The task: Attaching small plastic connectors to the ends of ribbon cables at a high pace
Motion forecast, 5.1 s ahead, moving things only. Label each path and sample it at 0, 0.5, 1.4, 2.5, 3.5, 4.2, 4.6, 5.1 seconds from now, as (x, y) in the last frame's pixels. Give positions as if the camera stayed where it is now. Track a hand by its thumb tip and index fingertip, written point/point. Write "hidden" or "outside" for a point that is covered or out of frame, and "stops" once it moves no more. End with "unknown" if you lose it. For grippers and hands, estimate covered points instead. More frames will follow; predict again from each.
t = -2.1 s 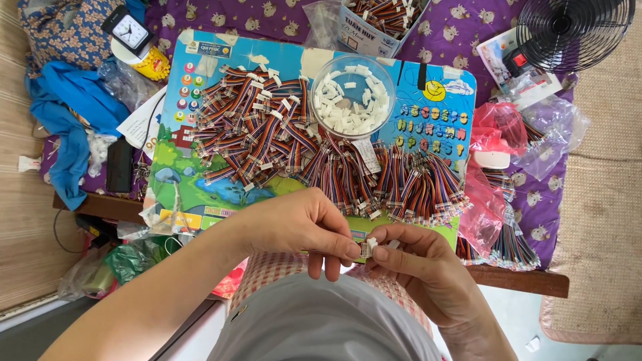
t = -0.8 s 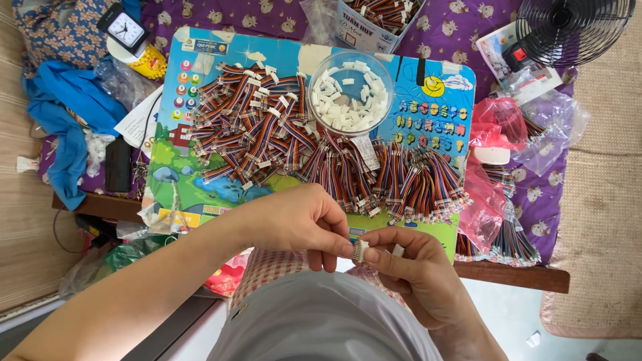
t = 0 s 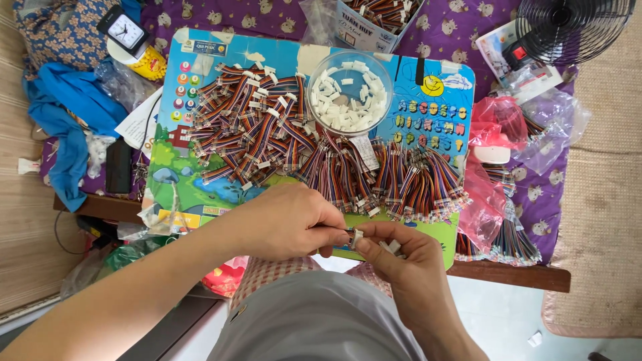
multicolored ribbon cable: (345, 236) (324, 206) (280, 155) stops
multicolored ribbon cable: hidden hidden (376, 185) (352, 246) (337, 237) (364, 252) (327, 250) (322, 247)
small white plastic connector: (357, 238) (336, 200) (299, 136) stops
small white plastic connector: hidden hidden hidden hidden (370, 213) (372, 235) (377, 240) (376, 240)
handful of white plastic connectors: (392, 247) (385, 232) hidden hidden (395, 237) hidden hidden hidden
left hand: (346, 236)/(329, 252) (319, 205)/(325, 221) (381, 203)/(385, 204) (394, 227)/(388, 242) (367, 225)/(368, 240) (372, 262)/(362, 279) (365, 252)/(353, 265) (363, 250)/(350, 264)
right hand: (358, 243)/(358, 235) (357, 229)/(356, 223) (387, 219)/(402, 261) (390, 202)/(384, 207) (389, 228)/(371, 201) (377, 237)/(368, 217) (385, 250)/(373, 228) (385, 250)/(371, 227)

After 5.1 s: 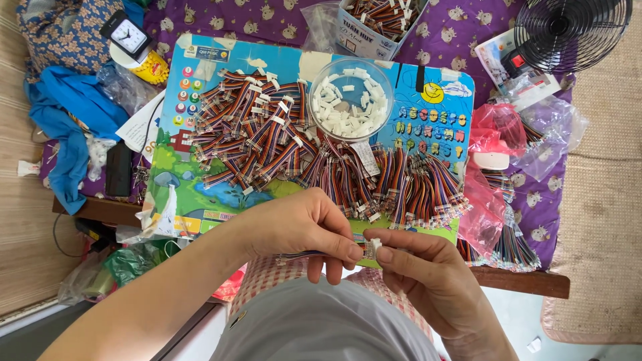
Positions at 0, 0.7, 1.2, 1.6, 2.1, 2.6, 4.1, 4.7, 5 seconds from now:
multicolored ribbon cable: (321, 253) (356, 243) (359, 238) (356, 236) (354, 233) (362, 221) (276, 159) stops
multicolored ribbon cable: hidden hidden hidden hidden hidden hidden (402, 207) (394, 207) (382, 196)
small white plastic connector: (375, 246) (371, 242) (374, 233) (367, 235) (363, 233) (373, 224) (298, 147) stops
handful of white plastic connectors: hidden (406, 253) (407, 248) (398, 251) (394, 252) hidden hidden hidden (401, 265)
left hand: (362, 256)/(349, 270) (366, 252)/(351, 259) (369, 236)/(363, 255) (355, 237)/(340, 258) (352, 234)/(329, 252) (358, 222)/(353, 219) (356, 202)/(359, 197) (377, 226)/(382, 226) (387, 219)/(366, 221)
right hand: (384, 256)/(370, 232) (373, 250)/(370, 235) (376, 240)/(375, 228) (366, 243)/(365, 232) (360, 241)/(359, 229) (375, 229)/(371, 220) (391, 226)/(406, 233) (397, 232)/(396, 244) (394, 235)/(399, 260)

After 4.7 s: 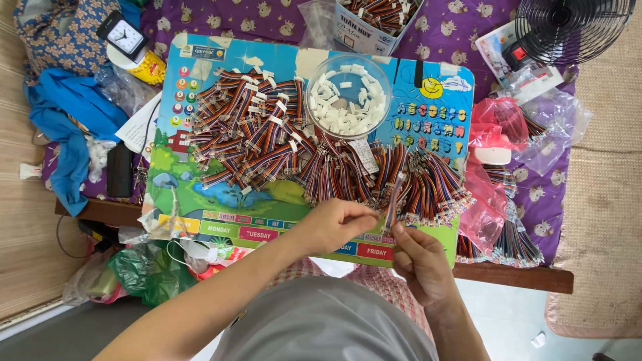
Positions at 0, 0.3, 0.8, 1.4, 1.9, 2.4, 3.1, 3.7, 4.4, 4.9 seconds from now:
multicolored ribbon cable: (393, 204) (380, 193) (362, 200) (365, 244) (359, 240) (357, 242) (356, 242) (350, 250) (350, 239) (349, 218)
handful of white plastic connectors: hidden (400, 262) hidden hidden hidden hidden hidden hidden hidden (396, 224)
left hand: (376, 223)/(382, 223) (385, 216)/(365, 219) (367, 186)/(382, 181) (388, 242)/(395, 249) (383, 240)/(381, 251) (380, 240)/(384, 247) (380, 242)/(378, 253) (373, 244)/(376, 256) (376, 233)/(380, 245) (369, 208)/(372, 219)
right hand: (396, 229)/(395, 241) (392, 232)/(398, 257) (374, 229)/(376, 252) (394, 207)/(374, 210) (389, 205)/(380, 216) (390, 221)/(381, 210) (383, 213)/(376, 219) (378, 213)/(359, 209) (399, 200)/(419, 243) (403, 202)/(377, 178)

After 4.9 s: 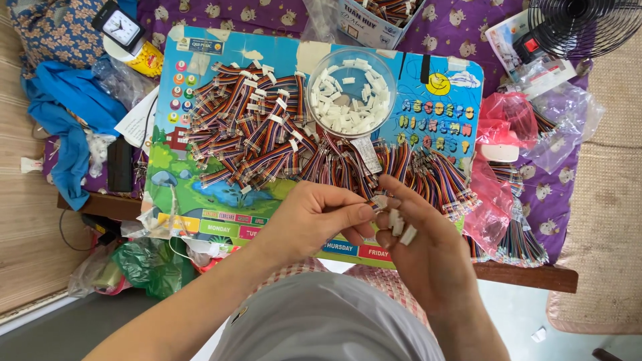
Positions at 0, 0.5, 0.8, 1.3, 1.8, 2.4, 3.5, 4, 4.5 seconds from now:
multicolored ribbon cable: (351, 223) (349, 245) (330, 256) (325, 250) (320, 245) (323, 250) (352, 249) (356, 243) (349, 239)
small white plastic connector: (380, 202) (377, 235) (376, 240) (374, 242) (372, 245) (373, 251) (374, 249) (372, 241) (363, 239)
handful of white plastic connectors: (400, 228) (409, 242) hidden hidden hidden hidden (412, 261) (407, 257) hidden
left hand: (372, 213)/(375, 223) (370, 247)/(374, 255) (360, 258)/(355, 271) (361, 253)/(352, 265) (358, 252)/(347, 264) (359, 257)/(346, 268) (360, 256)/(349, 267) (360, 250)/(351, 265) (354, 245)/(341, 264)
right hand: (408, 206)/(381, 180) (381, 242)/(372, 220) (385, 246)/(378, 234) (384, 247)/(378, 234) (380, 249)/(375, 237) (381, 255)/(376, 240) (377, 257)/(377, 243) (374, 246)/(373, 238) (364, 244)/(365, 235)

